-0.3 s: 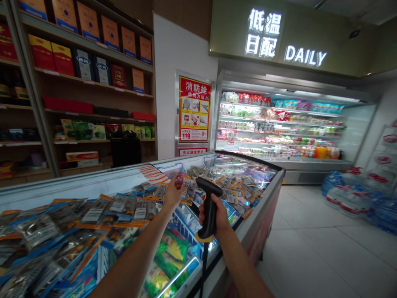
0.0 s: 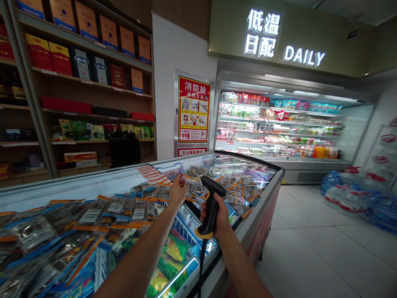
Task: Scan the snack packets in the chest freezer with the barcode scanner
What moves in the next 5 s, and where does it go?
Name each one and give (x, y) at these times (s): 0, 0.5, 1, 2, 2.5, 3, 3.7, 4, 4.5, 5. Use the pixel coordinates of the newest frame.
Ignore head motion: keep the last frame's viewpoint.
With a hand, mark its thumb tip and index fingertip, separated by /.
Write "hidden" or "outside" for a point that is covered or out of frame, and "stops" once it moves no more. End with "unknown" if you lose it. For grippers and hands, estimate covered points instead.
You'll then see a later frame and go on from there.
black and yellow barcode scanner: (211, 204) (218, 204) (209, 207) (212, 206) (214, 204) (208, 208) (207, 210) (208, 209) (213, 204) (192, 198)
orange-edged snack packet: (191, 188) (204, 190) hidden hidden hidden hidden hidden hidden hidden hidden
orange-edged snack packet: hidden (164, 194) (170, 194) (188, 181) (203, 187) hidden hidden hidden hidden hidden
orange-edged snack packet: hidden hidden hidden hidden hidden (158, 213) (188, 185) (189, 187) (203, 189) hidden
left hand: (188, 185)/(185, 175) (197, 185)/(199, 181) (168, 193)/(166, 187) (182, 185)/(183, 178) (199, 188)/(199, 182) (163, 209)/(163, 199) (184, 185)/(178, 172) (186, 185)/(179, 172) (195, 186)/(195, 180) unknown
right hand: (214, 192)/(207, 200) (221, 192)/(215, 198) (211, 194)/(203, 204) (215, 193)/(208, 201) (219, 192)/(211, 199) (210, 195)/(203, 206) (209, 197)/(200, 204) (210, 196)/(202, 205) (217, 192)/(210, 199) (193, 187)/(192, 193)

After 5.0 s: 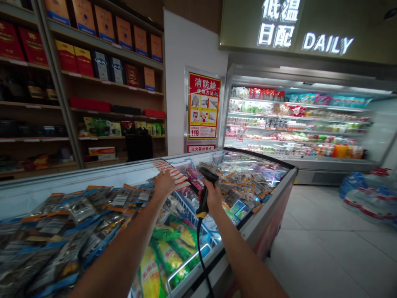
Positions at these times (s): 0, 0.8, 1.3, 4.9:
black and yellow barcode scanner: (205, 190) (209, 197) (209, 199) (217, 198)
blue-edged snack packet: hidden (176, 178) (182, 171) hidden
right hand: (206, 180)/(205, 186) (211, 183)/(207, 192) (210, 186)/(205, 195) (220, 187)/(214, 195)

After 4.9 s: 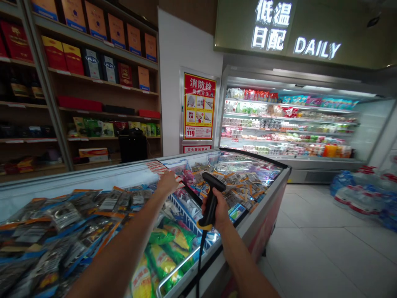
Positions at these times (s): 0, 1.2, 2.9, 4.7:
black and yellow barcode scanner: (211, 199) (202, 203) (210, 193) (210, 203)
left hand: (177, 183)/(176, 174) (172, 173)/(171, 167) (192, 180)/(187, 172) (180, 195)/(174, 182)
right hand: (213, 188)/(208, 196) (204, 188)/(197, 194) (209, 179)/(205, 186) (210, 188)/(204, 196)

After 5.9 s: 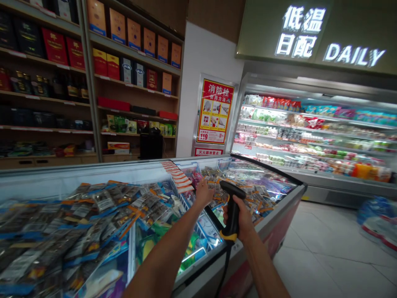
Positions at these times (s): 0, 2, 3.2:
black and yellow barcode scanner: (232, 210) (141, 194) (150, 201)
orange-edged snack packet: hidden (167, 194) (197, 178)
left hand: (211, 190)/(207, 181) (146, 193)/(147, 197) (157, 200)/(156, 211)
right hand: (231, 196)/(227, 203) (175, 189)/(176, 190) (204, 178)/(203, 178)

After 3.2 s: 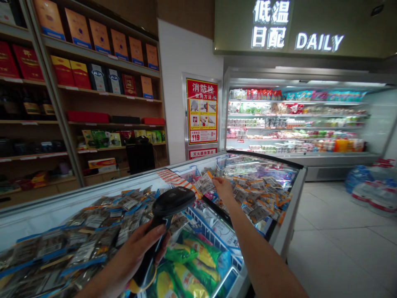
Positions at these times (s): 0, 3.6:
black and yellow barcode scanner: (159, 228) (141, 255)
left hand: (168, 226)/(169, 240) (152, 248)/(149, 266)

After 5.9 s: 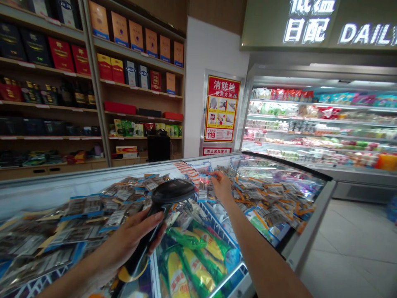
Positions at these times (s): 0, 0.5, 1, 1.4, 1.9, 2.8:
black and yellow barcode scanner: (155, 219) (157, 221) (151, 216) (143, 207) (144, 207) (154, 220)
blue-edged snack packet: (205, 188) (207, 186) (228, 180) hidden hidden hidden
left hand: (168, 212)/(165, 226) (169, 214)/(165, 223) (163, 203)/(160, 220) (155, 195)/(154, 209) (156, 195)/(155, 209) (166, 206)/(164, 222)
right hand: (213, 177)/(210, 175) (214, 177)/(211, 174) (238, 173)/(236, 171) (202, 183)/(202, 177) (187, 187)/(187, 182) (202, 207)/(206, 205)

